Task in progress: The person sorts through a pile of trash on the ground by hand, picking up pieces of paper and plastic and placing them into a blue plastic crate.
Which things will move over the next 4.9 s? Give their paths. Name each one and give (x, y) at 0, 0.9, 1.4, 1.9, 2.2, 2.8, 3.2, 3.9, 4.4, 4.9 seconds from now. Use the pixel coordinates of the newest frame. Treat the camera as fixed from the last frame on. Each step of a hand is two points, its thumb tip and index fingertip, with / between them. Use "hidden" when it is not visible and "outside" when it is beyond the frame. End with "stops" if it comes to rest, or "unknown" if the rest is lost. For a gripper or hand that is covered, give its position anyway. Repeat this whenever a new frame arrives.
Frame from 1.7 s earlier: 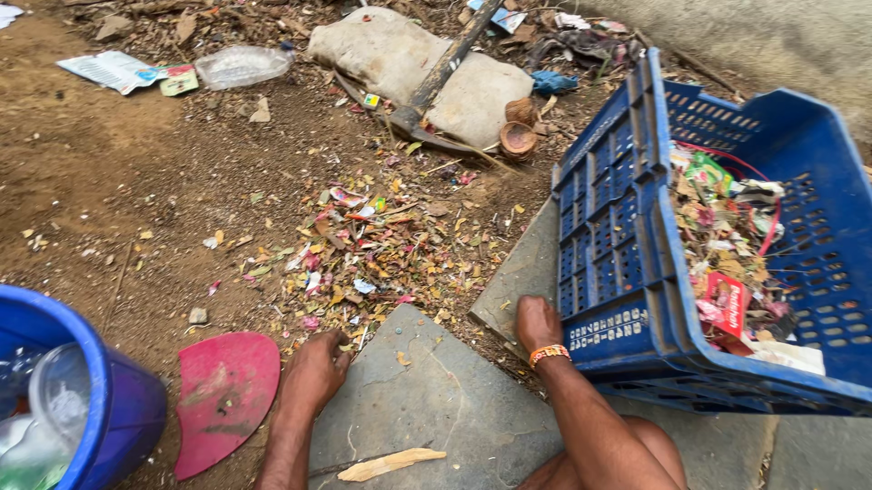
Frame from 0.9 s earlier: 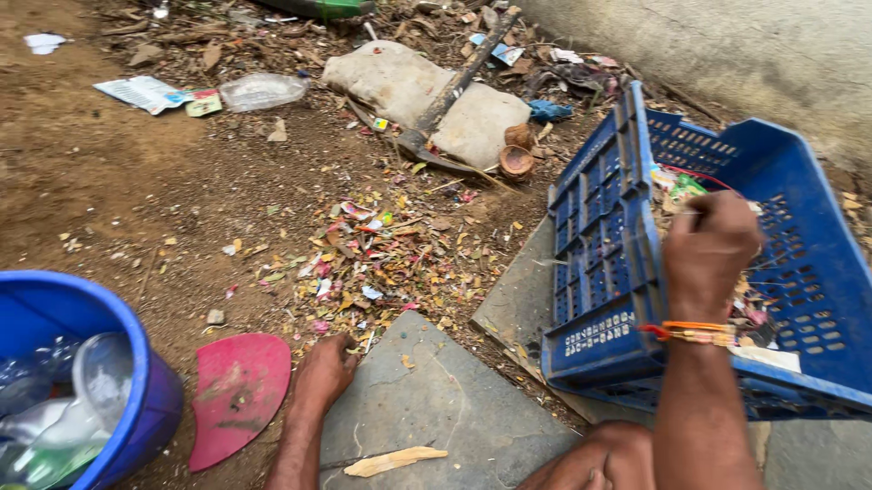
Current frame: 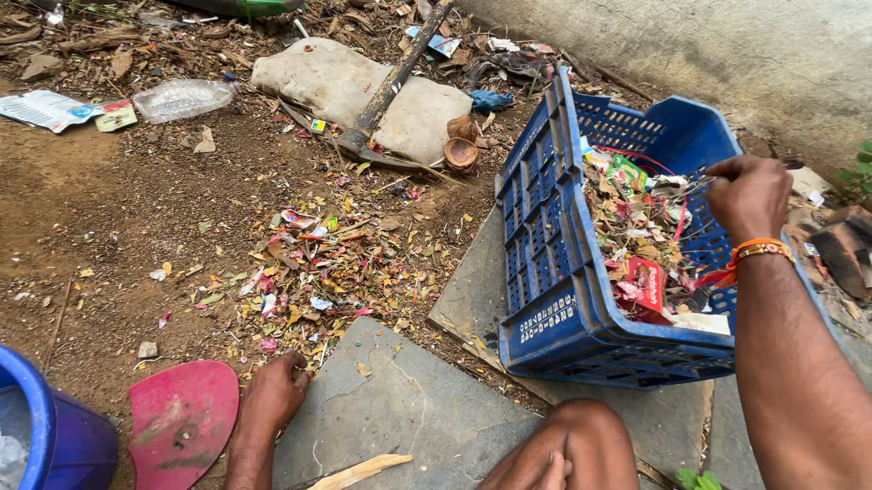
bunch of red wrapper scraps and twigs: (362, 312) (362, 312) (362, 312) (373, 313) (372, 311) (386, 297) (373, 298) (375, 297) (409, 274) (598, 162)
left hand: (308, 374)/(302, 359) (280, 365)/(277, 358) (276, 366)/(276, 360) (280, 366)/(282, 362) (283, 366)/(284, 362) (284, 368)/(286, 362) (285, 367)/(287, 362) (286, 367)/(288, 362) (285, 362)/(286, 356) (294, 362)/(295, 358)
right hand: (722, 179)/(717, 170) (432, 330)/(427, 317) (368, 317)/(384, 303) (389, 307)/(386, 303) (392, 317)/(376, 296) (395, 300)/(389, 299) (359, 314)/(377, 292) (379, 313)/(377, 298) (410, 280)/(409, 274) (603, 175)/(610, 164)

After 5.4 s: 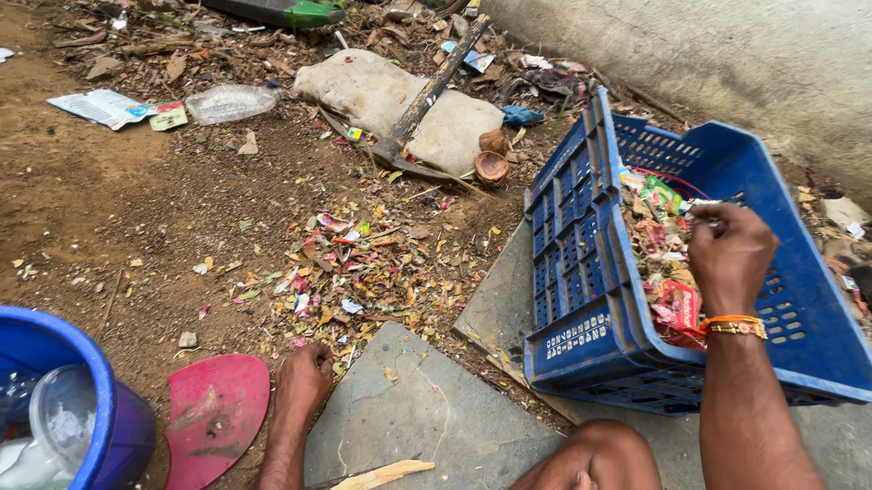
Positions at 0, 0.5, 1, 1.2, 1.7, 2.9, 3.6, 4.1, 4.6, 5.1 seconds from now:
small pale leafy scraps: hidden hidden hidden (398, 305) (397, 301) (457, 271) (656, 213) hidden hidden hidden
left hand: (325, 363)/(328, 355) (318, 366)/(320, 359) (316, 365)/(320, 358) (316, 364)/(320, 357) (317, 364)/(320, 358) (320, 359)/(321, 356) (320, 361)/(321, 356) (311, 371)/(309, 357) (332, 369)/(317, 344) (334, 364)/(319, 336)
right hand: (707, 221)/(700, 210) (422, 319)/(425, 314) (378, 313)/(397, 300) (402, 308)/(405, 299) (383, 311)/(405, 298) (456, 277)/(457, 275) (657, 217)/(663, 207) (448, 383)/(446, 370) (444, 375)/(442, 361) (444, 373)/(440, 360)

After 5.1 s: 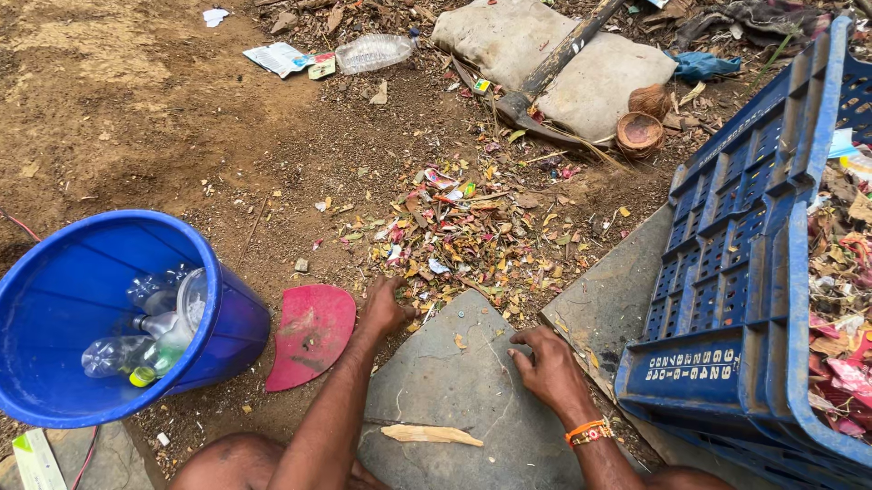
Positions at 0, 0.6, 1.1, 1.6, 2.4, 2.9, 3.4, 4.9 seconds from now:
small dark scrap: hidden hidden hidden hidden (409, 285) (455, 231) (836, 239) hidden
left hand: (413, 315)/(405, 285) (416, 309)/(407, 283) (400, 298)/(403, 286) (416, 298)/(411, 274) (411, 293)/(410, 283) (447, 240)/(446, 231) (820, 249)/(821, 235) (283, 364)/(282, 339)

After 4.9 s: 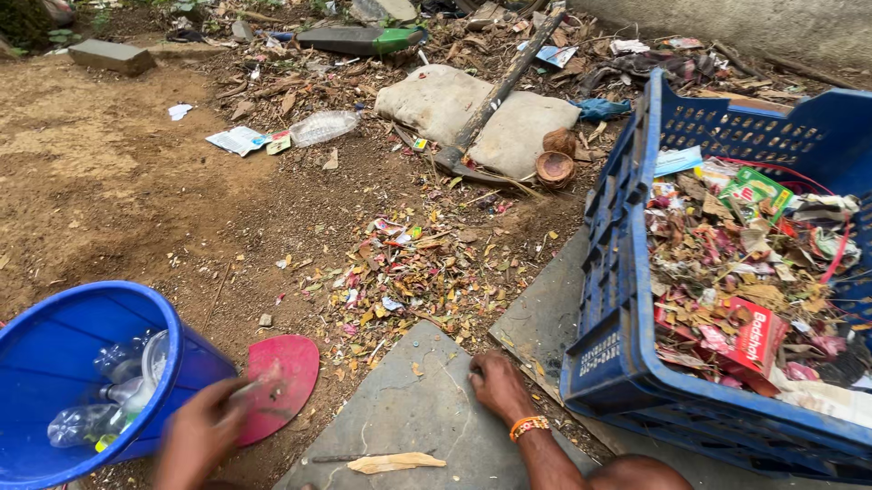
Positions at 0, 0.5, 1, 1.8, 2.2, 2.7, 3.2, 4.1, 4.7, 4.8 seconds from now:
yellowish dry leaf scraps: hidden hidden hidden hidden (363, 315) (358, 317) (364, 323) (488, 234) (706, 226) hidden
right hand: (472, 376)/(473, 369) (474, 378)/(475, 371) (469, 381)/(473, 373) (356, 360)/(359, 337) (358, 344)/(363, 337) (353, 358)/(355, 328) (369, 346)/(364, 336) (498, 234)/(492, 224) (707, 234)/(710, 214) (692, 248)/(690, 230)

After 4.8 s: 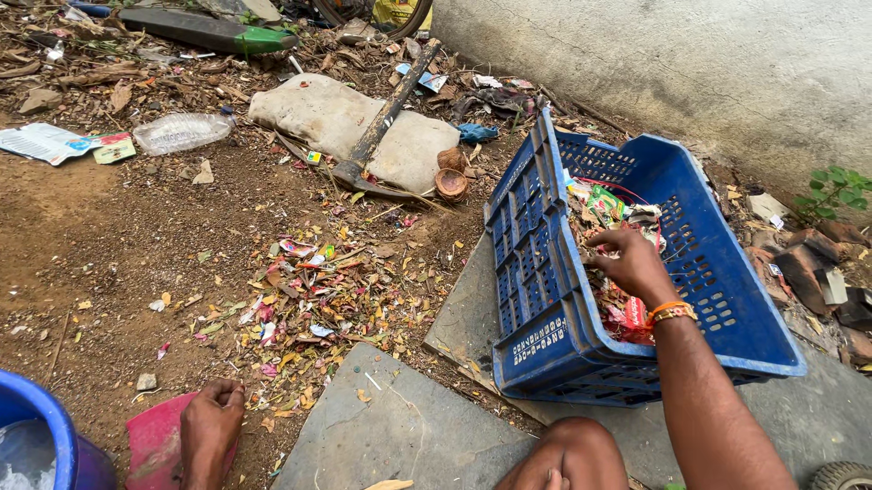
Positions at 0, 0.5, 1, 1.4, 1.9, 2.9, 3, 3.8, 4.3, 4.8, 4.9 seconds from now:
bluish-white paper scrap: (320, 331) (320, 331) (320, 331) (320, 331) (320, 331) (316, 347) (315, 346) (402, 289) (624, 245) hidden hidden
left hand: (238, 394)/(234, 390) (238, 393)/(234, 388) (230, 391)/(227, 387) (227, 392)/(228, 386) (247, 387)/(250, 380) (245, 391)/(246, 387) (245, 391)/(247, 387) (242, 389)/(241, 385) (247, 393)/(246, 384) (253, 396)/(250, 388) (256, 395)/(256, 388)
right hand: (595, 259)/(590, 244) (613, 250)/(605, 238) (550, 248)/(545, 242) (348, 364)/(348, 355) (306, 357)/(313, 333) (322, 361)/(321, 342) (316, 368)/(317, 341) (393, 303)/(392, 294) (618, 251)/(627, 241) (612, 267)/(613, 259) (610, 268)/(612, 261)

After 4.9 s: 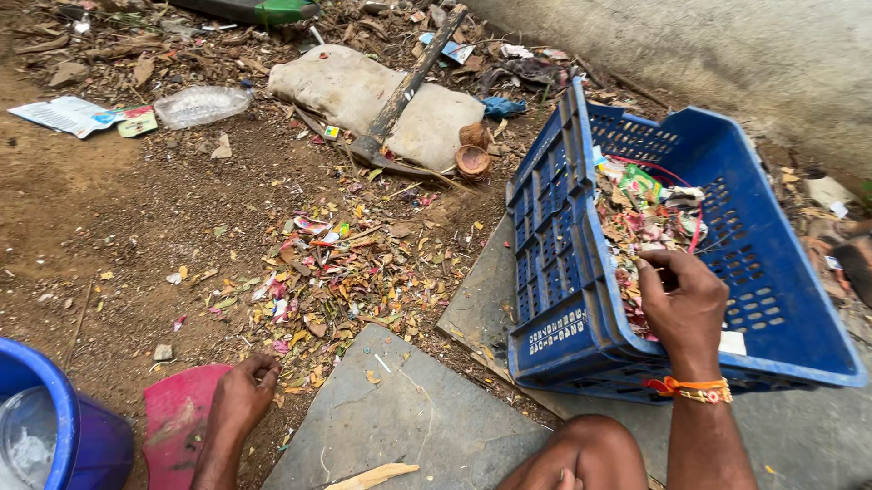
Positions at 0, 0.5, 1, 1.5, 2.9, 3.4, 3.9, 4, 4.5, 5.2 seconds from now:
pale flat wooden stick: (372, 476) (372, 476) (387, 457) (473, 317) (481, 325) (507, 327) (487, 319) (499, 321) (475, 320) (446, 350)
left hand: (273, 374)/(274, 367) (327, 414)/(328, 406) (388, 465)/(384, 452) (474, 331)/(469, 310) (395, 352)/(394, 337) (349, 353)/(313, 331) (356, 355)/(319, 332) stops
right hand: (643, 260)/(646, 252) (635, 267)/(639, 267) (634, 270)/(635, 266) (625, 265)/(627, 259) (478, 343)/(480, 342) (495, 340)/(514, 325) (481, 331)/(494, 314) (489, 333)/(502, 316) (465, 335)/(480, 314) (451, 373)/(459, 343)

